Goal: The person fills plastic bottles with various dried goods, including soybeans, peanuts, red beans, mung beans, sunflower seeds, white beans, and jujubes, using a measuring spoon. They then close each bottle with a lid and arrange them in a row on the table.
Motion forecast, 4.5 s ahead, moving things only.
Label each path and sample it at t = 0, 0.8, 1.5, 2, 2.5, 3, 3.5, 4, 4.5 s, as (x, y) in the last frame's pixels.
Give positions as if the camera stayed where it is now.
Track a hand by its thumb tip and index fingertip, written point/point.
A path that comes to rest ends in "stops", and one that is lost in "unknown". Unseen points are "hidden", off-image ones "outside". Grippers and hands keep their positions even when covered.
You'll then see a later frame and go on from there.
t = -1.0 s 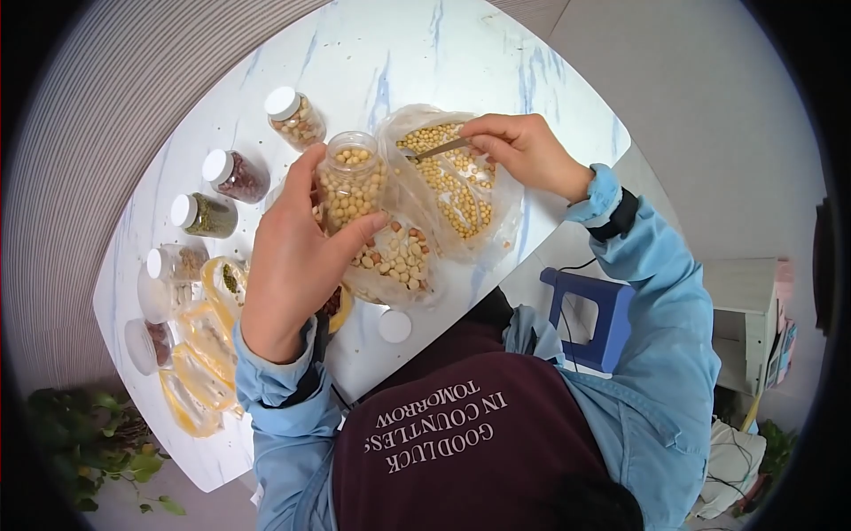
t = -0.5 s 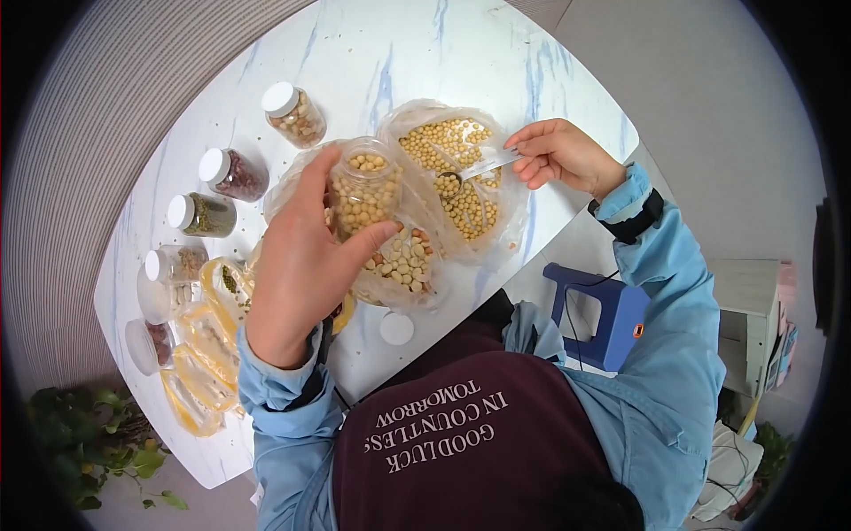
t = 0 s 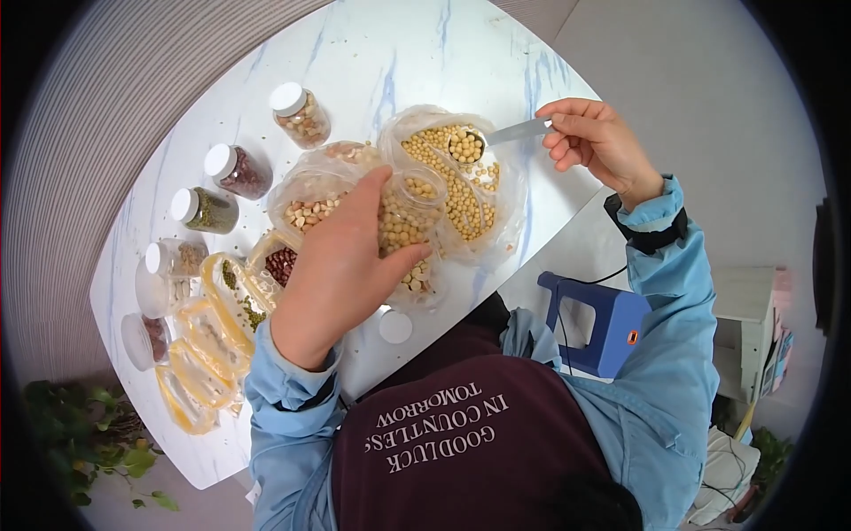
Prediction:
metal measuring spoon: (503, 135) (467, 194) (444, 136) (468, 161) (489, 193) (508, 148) (490, 152) (497, 138) (473, 188)
left hand: (415, 250)/(383, 169) (432, 255)/(393, 169) (425, 252)/(386, 164) (422, 247)/(381, 163) (425, 246)/(384, 165) (422, 248)/(385, 170) (430, 256)/(395, 170) (425, 244)/(384, 167) (424, 242)/(384, 164)
right hand: (556, 117)/(535, 115) (580, 207)/(553, 187) (489, 132)/(475, 119) (503, 147)/(490, 144) (521, 168)/(511, 171) (554, 130)/(538, 131) (567, 124)/(544, 116) (578, 161)/(560, 139) (521, 181)/(500, 171)

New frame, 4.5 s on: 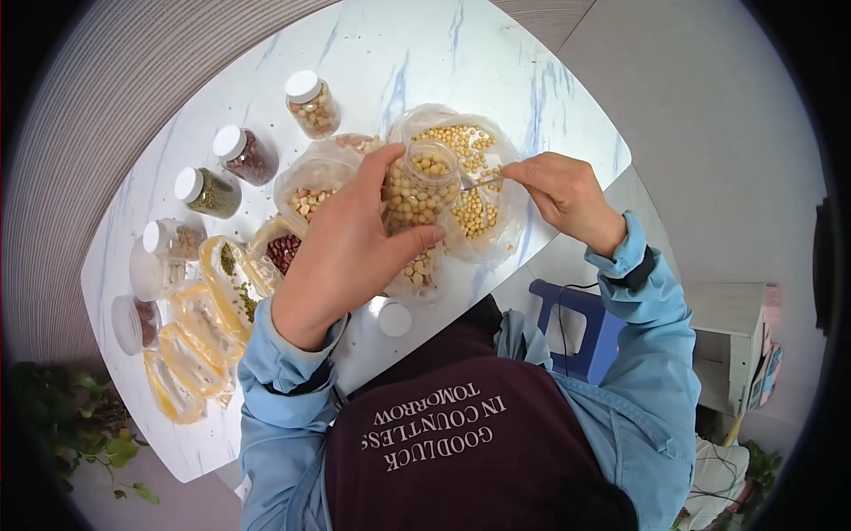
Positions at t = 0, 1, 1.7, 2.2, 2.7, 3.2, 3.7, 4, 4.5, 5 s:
clear plastic bottle of soybeans: (420, 189) (424, 192) (436, 202) (436, 199) (393, 150) (382, 148) (405, 159) (431, 185) (447, 212) (458, 266)
metal measuring spoon: (483, 183) (515, 178) (519, 147) (517, 179) (509, 155) (470, 215) (420, 225) stops
white bottle lid: (394, 319) (394, 319) (394, 319) (394, 319) (394, 319) (394, 319) (394, 319) (424, 306) (517, 267) (492, 261)
left hand: (434, 231)/(399, 154) (434, 235)/(399, 158) (441, 245)/(412, 161) (444, 243)/(413, 160) (426, 193)/(370, 118) (414, 193)/(361, 115) (410, 205)/(373, 128) (436, 238)/(405, 147) (445, 262)/(429, 164) (447, 309)/(459, 216)
right hand: (526, 181)/(507, 170) (552, 166)/(537, 164) (586, 130)/(564, 124) (600, 205)/(591, 184) (554, 156)/(546, 140) (514, 242)/(498, 227) (425, 339)/(399, 321) (405, 337)/(380, 318) (502, 299)/(510, 239) (508, 290)/(483, 238)

